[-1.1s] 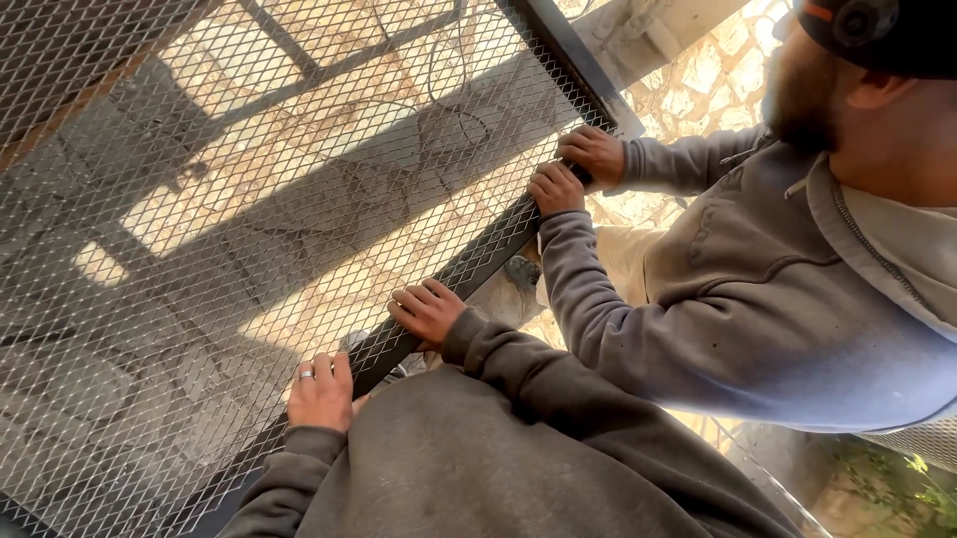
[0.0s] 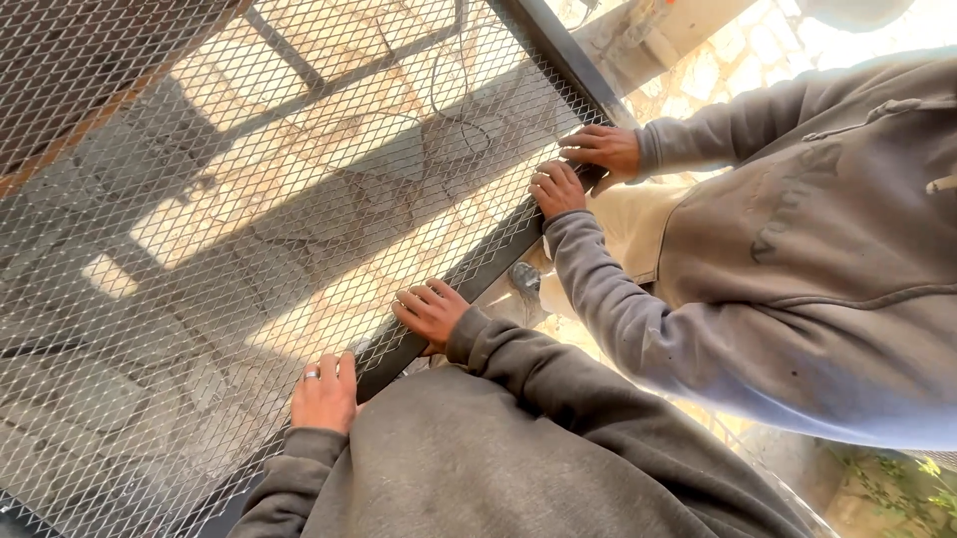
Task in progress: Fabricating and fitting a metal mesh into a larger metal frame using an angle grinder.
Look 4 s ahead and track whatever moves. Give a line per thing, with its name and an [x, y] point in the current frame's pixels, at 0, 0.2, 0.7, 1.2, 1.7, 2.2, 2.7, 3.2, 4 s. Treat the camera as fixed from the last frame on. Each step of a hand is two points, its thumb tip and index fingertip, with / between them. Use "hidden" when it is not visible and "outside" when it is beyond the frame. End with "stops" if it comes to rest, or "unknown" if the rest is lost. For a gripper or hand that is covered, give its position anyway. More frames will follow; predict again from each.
expanded metal mesh sheet: [277, 209] [273, 207] [251, 202] [218, 209] [204, 221] [207, 230] stops
left hand: [369, 401]/[345, 354] [364, 393]/[344, 356] [360, 391]/[340, 362] [355, 392]/[336, 363] [355, 395]/[333, 365] [355, 396]/[331, 371] [356, 394]/[332, 371] [357, 393]/[334, 369] [357, 393]/[335, 362]
right hand: [416, 324]/[393, 301] [416, 327]/[393, 301] [415, 330]/[391, 304] [417, 360]/[386, 309] stops

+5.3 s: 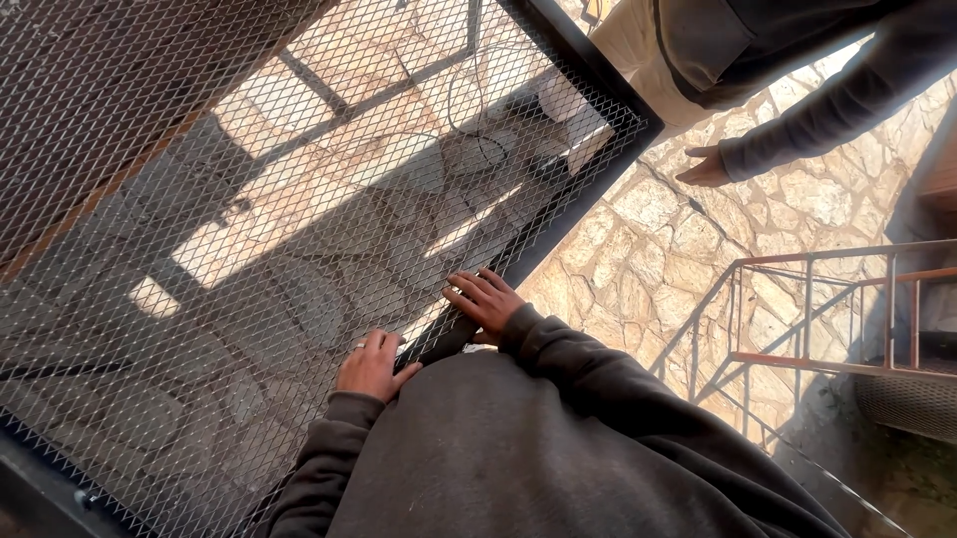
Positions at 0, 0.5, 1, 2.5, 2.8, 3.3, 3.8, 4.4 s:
expanded metal mesh sheet: [287, 221] [288, 221] [289, 222] [298, 206] [319, 207] [304, 207] [355, 208] [355, 208]
left hand: [421, 367]/[396, 342] [421, 368]/[395, 343] [420, 367]/[394, 342] [413, 362]/[395, 338] [394, 392]/[373, 366] [483, 299]/[446, 288] [635, 159]/[600, 157] [603, 197]/[584, 228]
right hand: [475, 345]/[443, 290] [472, 345]/[443, 289] [470, 343]/[442, 289] [490, 316]/[457, 276] [585, 93]/[564, 63] [613, 101]/[582, 87] [599, 27]/[577, 16] outside

